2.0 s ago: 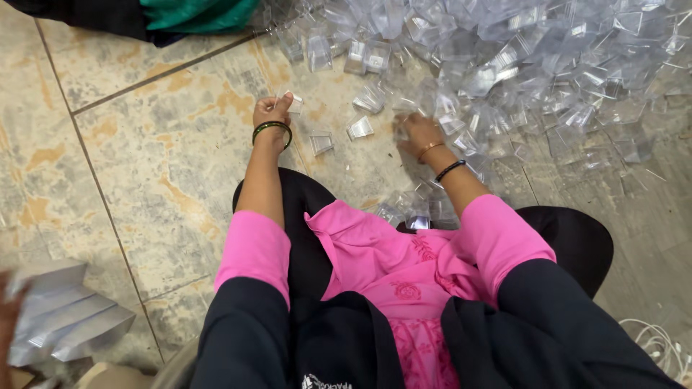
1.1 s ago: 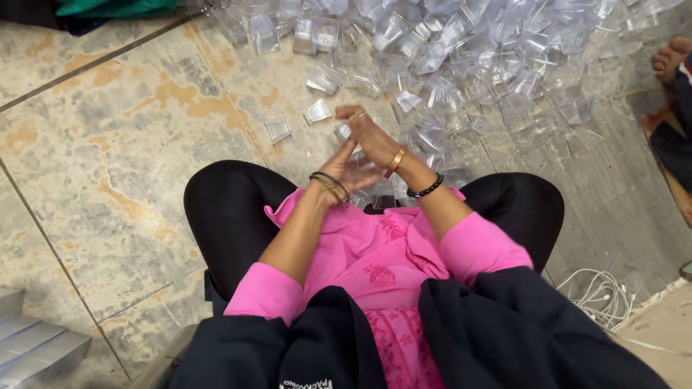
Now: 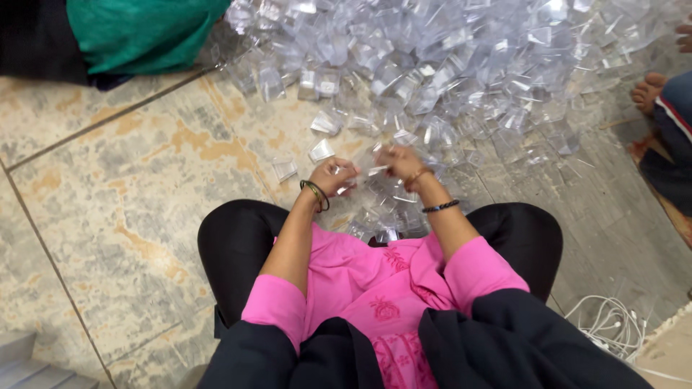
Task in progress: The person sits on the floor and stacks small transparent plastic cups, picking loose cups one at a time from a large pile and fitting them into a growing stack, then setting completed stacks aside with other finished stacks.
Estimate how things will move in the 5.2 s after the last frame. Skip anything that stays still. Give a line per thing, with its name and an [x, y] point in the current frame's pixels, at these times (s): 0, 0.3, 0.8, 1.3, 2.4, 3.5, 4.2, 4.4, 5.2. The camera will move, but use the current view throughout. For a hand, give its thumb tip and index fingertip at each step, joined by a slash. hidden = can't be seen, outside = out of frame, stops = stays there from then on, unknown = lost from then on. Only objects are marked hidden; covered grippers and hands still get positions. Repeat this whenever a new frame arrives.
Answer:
stack of clear plastic cups: [345, 178] [340, 175] [271, 140] [363, 177] [371, 164] [353, 190] [329, 186] stops
stack of clear plastic cups: hidden hidden hidden hidden hidden hidden hidden [298, 104] [325, 153]
left hand: [364, 165]/[359, 163] [357, 166]/[352, 154] [253, 107]/[244, 105] [367, 160]/[366, 144] [438, 239]/[408, 185] [392, 236]/[393, 188] [305, 131]/[292, 124] [296, 115]/[260, 100] [333, 148]/[327, 127]
right hand: [368, 151]/[363, 152] [349, 157]/[344, 151] [294, 139]/[295, 131] [381, 156]/[375, 154] [448, 255]/[448, 212] [393, 222]/[384, 207] [298, 113]/[294, 99] [297, 108]/[291, 100] [374, 142]/[378, 125]

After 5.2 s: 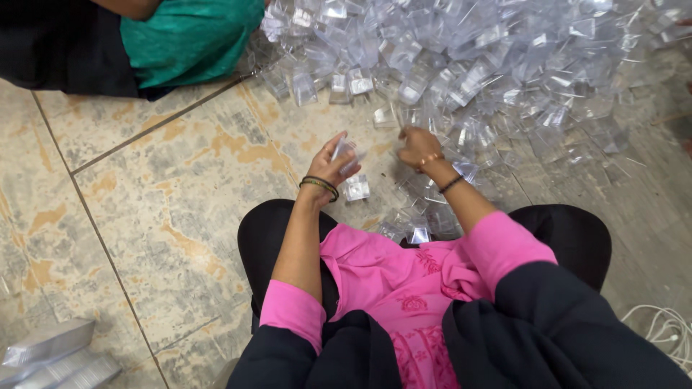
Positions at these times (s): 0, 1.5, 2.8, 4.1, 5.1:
stack of clear plastic cups: [345, 155] [443, 247] [348, 239] [393, 205] [371, 207]
left hand: [353, 150]/[347, 129] [429, 257]/[424, 238] [340, 251]/[324, 208] [379, 188]/[393, 175] [362, 175]/[381, 177]
right hand: [394, 142]/[398, 125] [469, 262]/[462, 243] [399, 275]/[381, 260] [417, 202]/[407, 184] [385, 209]/[381, 192]

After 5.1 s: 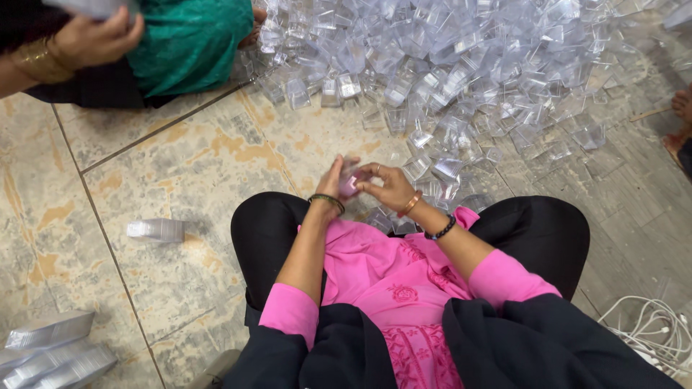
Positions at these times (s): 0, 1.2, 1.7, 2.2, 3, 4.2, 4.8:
stack of clear plastic cups: [348, 184] [383, 212] [382, 228] [381, 189] [360, 163] [396, 201] [399, 213]
left hand: [339, 154]/[358, 157] [389, 221]/[375, 198] [385, 235]/[379, 216] [396, 191]/[394, 169] [357, 151]/[360, 142] [375, 180]/[393, 173] [383, 197]/[401, 193]
right hand: [360, 184]/[357, 170] [404, 220]/[385, 189] [421, 163]/[418, 142] [377, 182]/[377, 181] [374, 125]/[372, 137] [405, 215]/[401, 192] [421, 216]/[408, 205]

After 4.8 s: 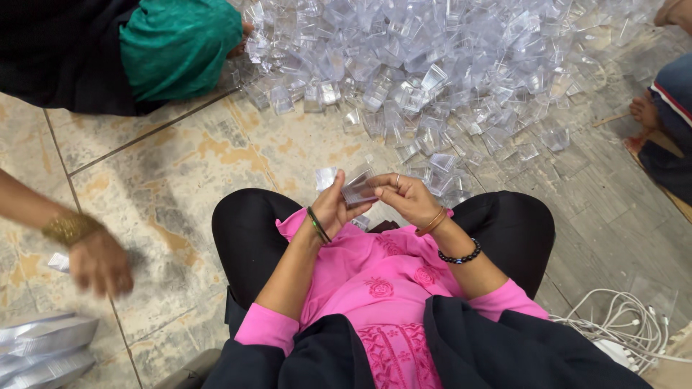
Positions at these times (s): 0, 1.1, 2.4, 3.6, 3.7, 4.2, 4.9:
stack of clear plastic cups: [359, 191] [358, 195] [352, 217] [356, 216] [356, 215] [349, 208] [336, 192]
clear plastic cup: hidden [374, 206] [392, 220] [389, 238] [388, 230] [375, 244] [397, 208]
left hand: [343, 175]/[362, 174] [368, 195]/[362, 177] [339, 183]/[354, 193] [360, 198]/[362, 197] [350, 187]/[354, 188] [337, 179]/[357, 189] [317, 169]/[340, 164]
right hand: [378, 191]/[367, 183] [384, 195]/[381, 193] [382, 196]/[376, 191] [371, 205]/[365, 207] [371, 202]/[367, 204] [359, 212]/[350, 223] [403, 180]/[392, 178]

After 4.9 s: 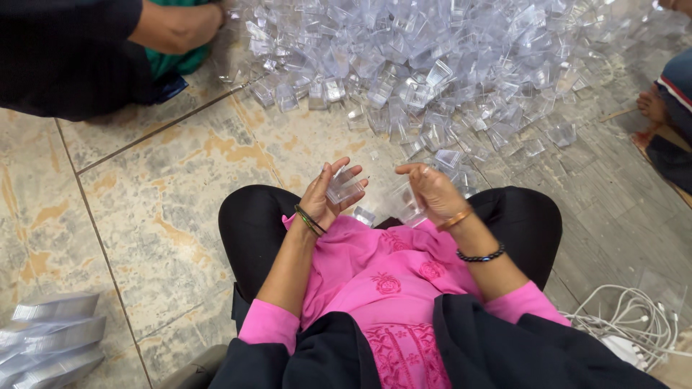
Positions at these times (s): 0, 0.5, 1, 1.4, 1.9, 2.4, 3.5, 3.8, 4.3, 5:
stack of clear plastic cups: [344, 187] [360, 189] [368, 193] [365, 196] [362, 197] [361, 203] [369, 202] [360, 198] [357, 191] [332, 168]
clear plastic cup: [404, 202] [383, 172] hidden hidden hidden hidden hidden hidden hidden hidden
clear plastic cup: hidden hidden hidden [397, 179] [410, 210] [397, 220] hidden hidden hidden hidden
left hand: [325, 164]/[347, 160] [344, 169]/[363, 164] [356, 179]/[371, 168] [354, 180]/[369, 167] [355, 182]/[367, 167] [368, 193]/[365, 174] [357, 181]/[371, 178] [341, 170]/[365, 173] [358, 183]/[363, 167] [333, 172]/[333, 153]
right hand: [411, 174]/[399, 173] [400, 178]/[389, 168] [391, 184]/[378, 178] [407, 176]/[400, 166] [401, 185]/[392, 178] [390, 193]/[384, 196] [394, 178]/[387, 171] [375, 202]/[372, 185] [370, 199]/[365, 186] [344, 171]/[337, 161]

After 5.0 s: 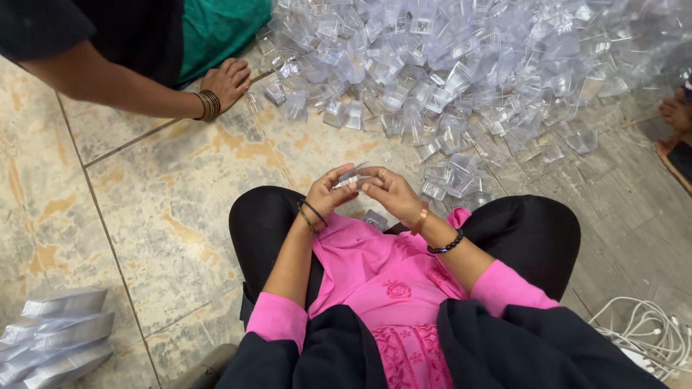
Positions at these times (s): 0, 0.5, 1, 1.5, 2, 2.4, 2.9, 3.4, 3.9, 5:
stack of clear plastic cups: [351, 180] [350, 176] [359, 165] [359, 162] [359, 162] [359, 162] [359, 162] hidden hidden [368, 179]
stack of clear plastic cups: hidden hidden hidden [338, 126] [339, 132] [331, 130] [339, 130] [381, 164] [402, 187] hidden
left hand: [353, 184]/[353, 164] [352, 173]/[347, 153] [365, 153]/[359, 147] [344, 120]/[343, 116] [334, 112]/[342, 114] [327, 110]/[329, 112] [324, 105]/[344, 114] [397, 178]/[378, 135] [398, 198]/[387, 156] [373, 167]/[375, 166]
right hand: [365, 185]/[358, 173] [351, 189]/[343, 184] [379, 94]/[374, 84] [335, 112]/[328, 112] [354, 103]/[351, 100] [364, 75]/[363, 67] [362, 105]/[365, 92] [414, 143]/[394, 113] [421, 202]/[415, 191] [382, 148]/[376, 142]

